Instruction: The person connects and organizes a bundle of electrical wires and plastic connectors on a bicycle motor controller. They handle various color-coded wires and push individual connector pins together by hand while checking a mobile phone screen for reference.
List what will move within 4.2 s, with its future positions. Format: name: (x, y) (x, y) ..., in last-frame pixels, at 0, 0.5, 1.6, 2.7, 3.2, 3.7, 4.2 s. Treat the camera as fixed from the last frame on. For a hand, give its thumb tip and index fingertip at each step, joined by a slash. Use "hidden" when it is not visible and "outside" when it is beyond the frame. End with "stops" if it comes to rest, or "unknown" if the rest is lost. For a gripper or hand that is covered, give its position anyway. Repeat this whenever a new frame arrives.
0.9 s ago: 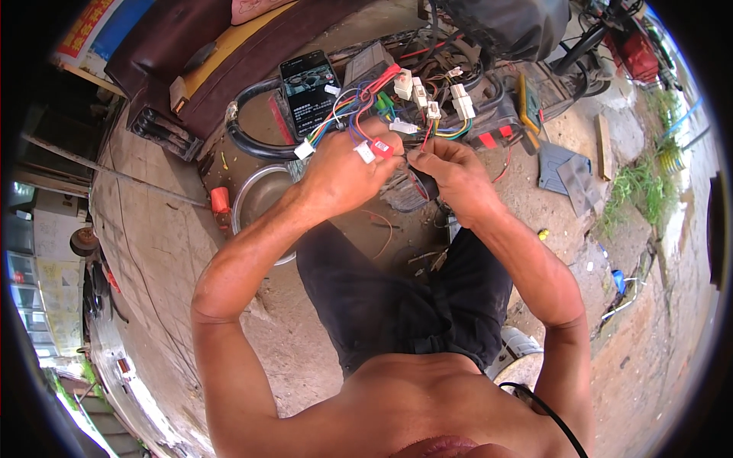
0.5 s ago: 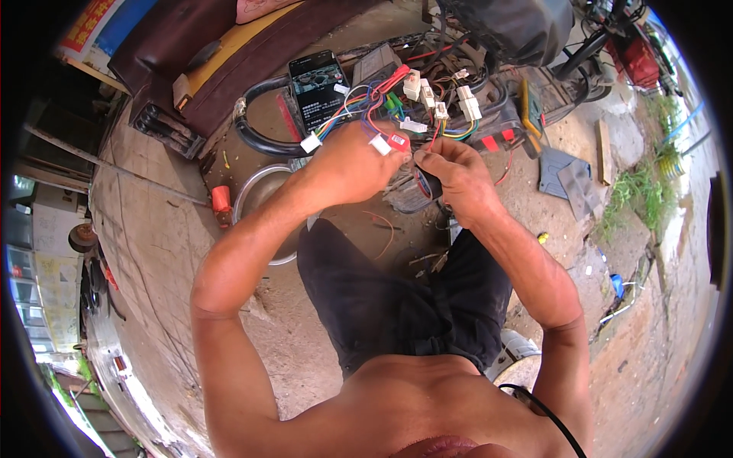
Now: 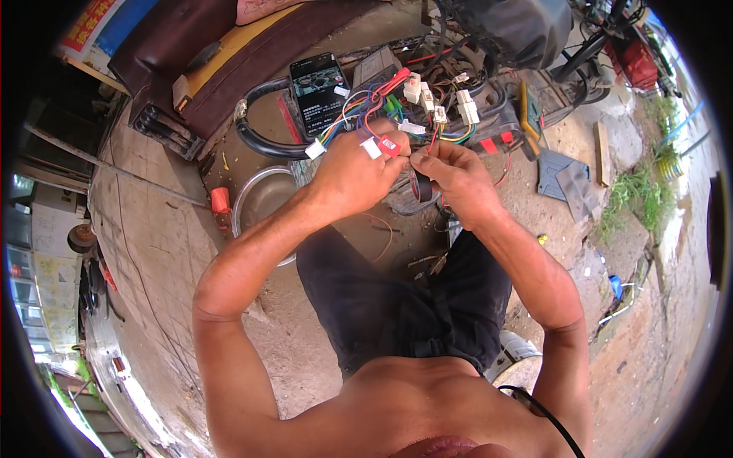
black electrical tape roll: (420, 187) (420, 186) (349, 357) (421, 188) (348, 130) (278, 83) hidden
left hand: (404, 160)/(399, 156) (403, 158)/(407, 149) (400, 150)/(397, 144) (396, 163)/(407, 150) (320, 196)/(327, 168) (292, 85)/(284, 72) (300, 94)/(291, 82)
right hand: (415, 156)/(416, 166) (419, 163)/(418, 166) (357, 320)/(379, 306) (413, 152)/(414, 156) (408, 160)/(409, 162) (410, 157)/(407, 161) (405, 154)/(397, 159)

